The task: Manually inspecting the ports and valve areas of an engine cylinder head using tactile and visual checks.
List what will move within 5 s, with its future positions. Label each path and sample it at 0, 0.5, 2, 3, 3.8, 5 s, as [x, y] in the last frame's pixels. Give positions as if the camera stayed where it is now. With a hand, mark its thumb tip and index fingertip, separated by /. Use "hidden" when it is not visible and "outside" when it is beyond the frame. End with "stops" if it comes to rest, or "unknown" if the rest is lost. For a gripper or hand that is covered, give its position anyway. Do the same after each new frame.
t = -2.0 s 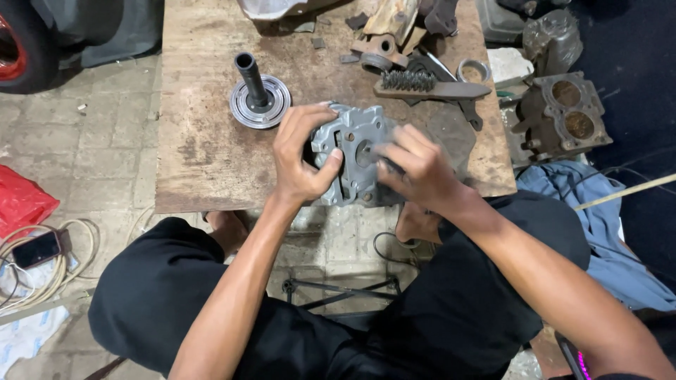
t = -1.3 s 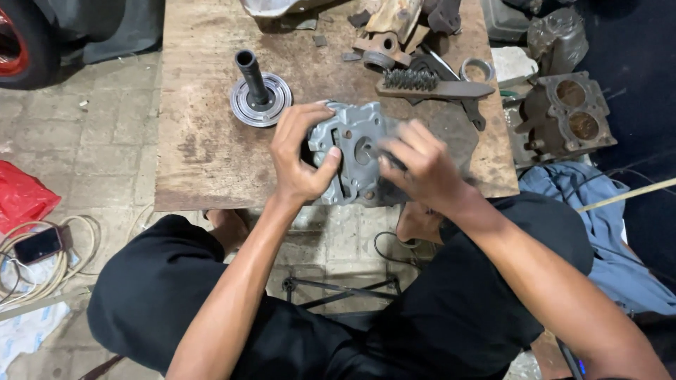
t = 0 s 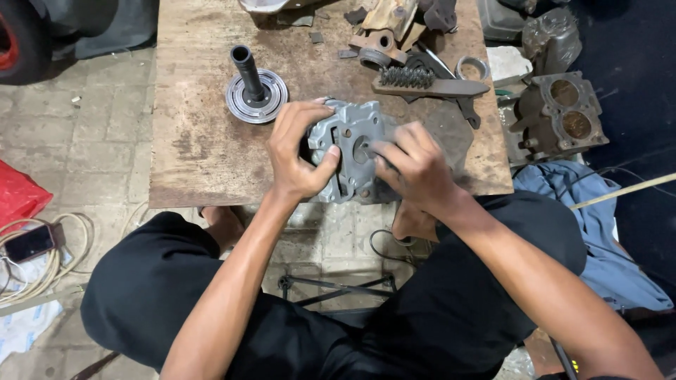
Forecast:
small dark piece of sandpaper: [378, 156] [380, 158] [381, 162] [385, 161] [385, 163] [390, 166]
left hand: [339, 146]/[332, 118] [345, 148]/[337, 119] [344, 147]/[337, 118] [335, 141]/[328, 113] [349, 148]/[340, 120] [353, 147]/[344, 117]

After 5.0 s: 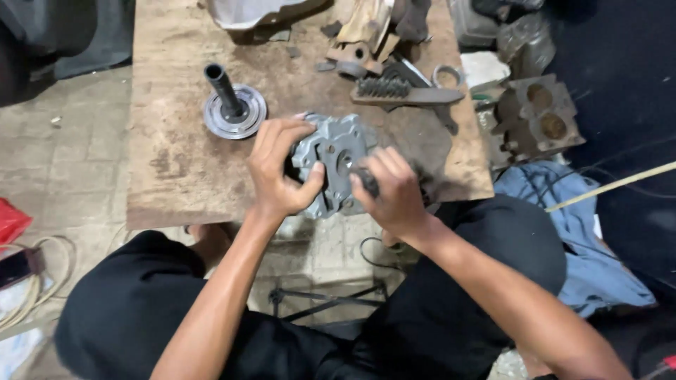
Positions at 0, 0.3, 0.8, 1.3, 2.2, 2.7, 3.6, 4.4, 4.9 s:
small dark piece of sandpaper: [365, 178] [367, 180] [364, 183] [364, 180] [364, 168] [358, 166] [369, 165] [367, 163] [357, 167]
right hand: [351, 175]/[358, 172] [353, 173]/[355, 171] [349, 177]/[354, 176] [350, 176]/[352, 172] [368, 160]/[364, 153] [359, 167]/[359, 160] [376, 159]/[365, 157] [368, 162]/[368, 142] [359, 170]/[361, 161]

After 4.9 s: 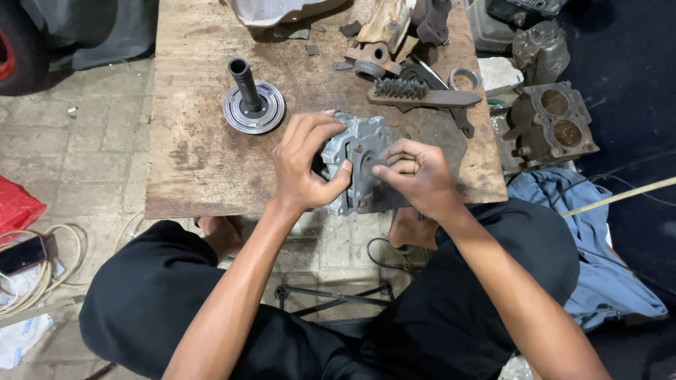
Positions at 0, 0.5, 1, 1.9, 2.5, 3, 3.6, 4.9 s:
small dark piece of sandpaper: [376, 167] [378, 166] [380, 167] [377, 166] [376, 170] [391, 145] [380, 170] [383, 169]
right hand: [378, 169]/[380, 161] [377, 164]/[382, 161] [377, 167]/[385, 169] [379, 167]/[385, 168] [377, 173]/[383, 172] [393, 143]/[393, 137] [380, 172]/[383, 168] [381, 170]/[384, 167]

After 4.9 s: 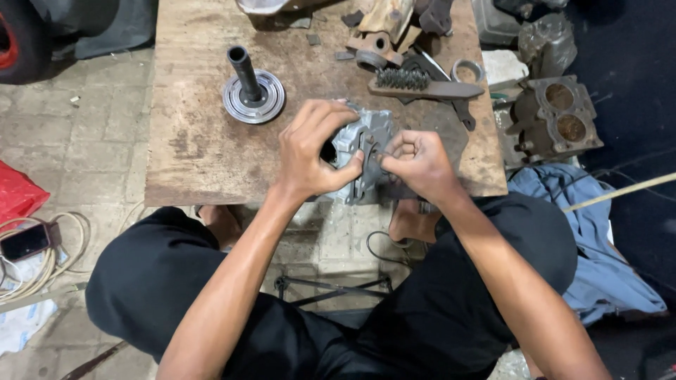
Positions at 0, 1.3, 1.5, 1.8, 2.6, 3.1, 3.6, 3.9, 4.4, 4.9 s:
right hand: [380, 160]/[384, 158] [380, 158]/[389, 164] [380, 164]/[388, 171] [381, 164]/[387, 169] [378, 163]/[388, 169] [381, 157]/[390, 164] [381, 157]/[388, 164] [390, 162]/[386, 167] [393, 158]/[390, 143] [386, 155]/[383, 150]

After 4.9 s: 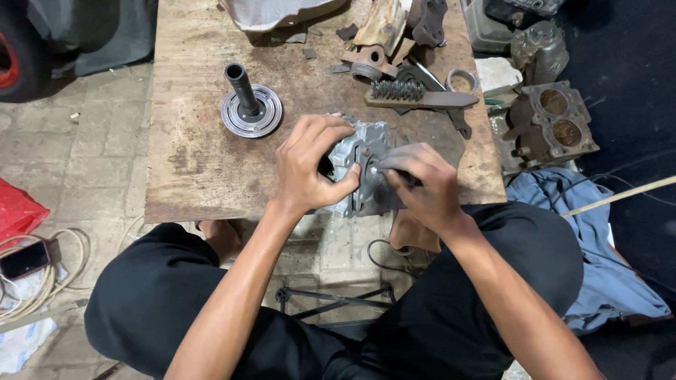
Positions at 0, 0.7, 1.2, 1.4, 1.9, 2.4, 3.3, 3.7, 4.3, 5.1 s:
right hand: [383, 168]/[380, 163] [375, 182]/[380, 178] [381, 170]/[377, 166] [378, 180]/[374, 173] [378, 179]/[377, 171] [378, 180]/[377, 168] [381, 175]/[382, 163] [380, 175]/[379, 165] [379, 183]/[379, 170] [379, 178]/[373, 171]

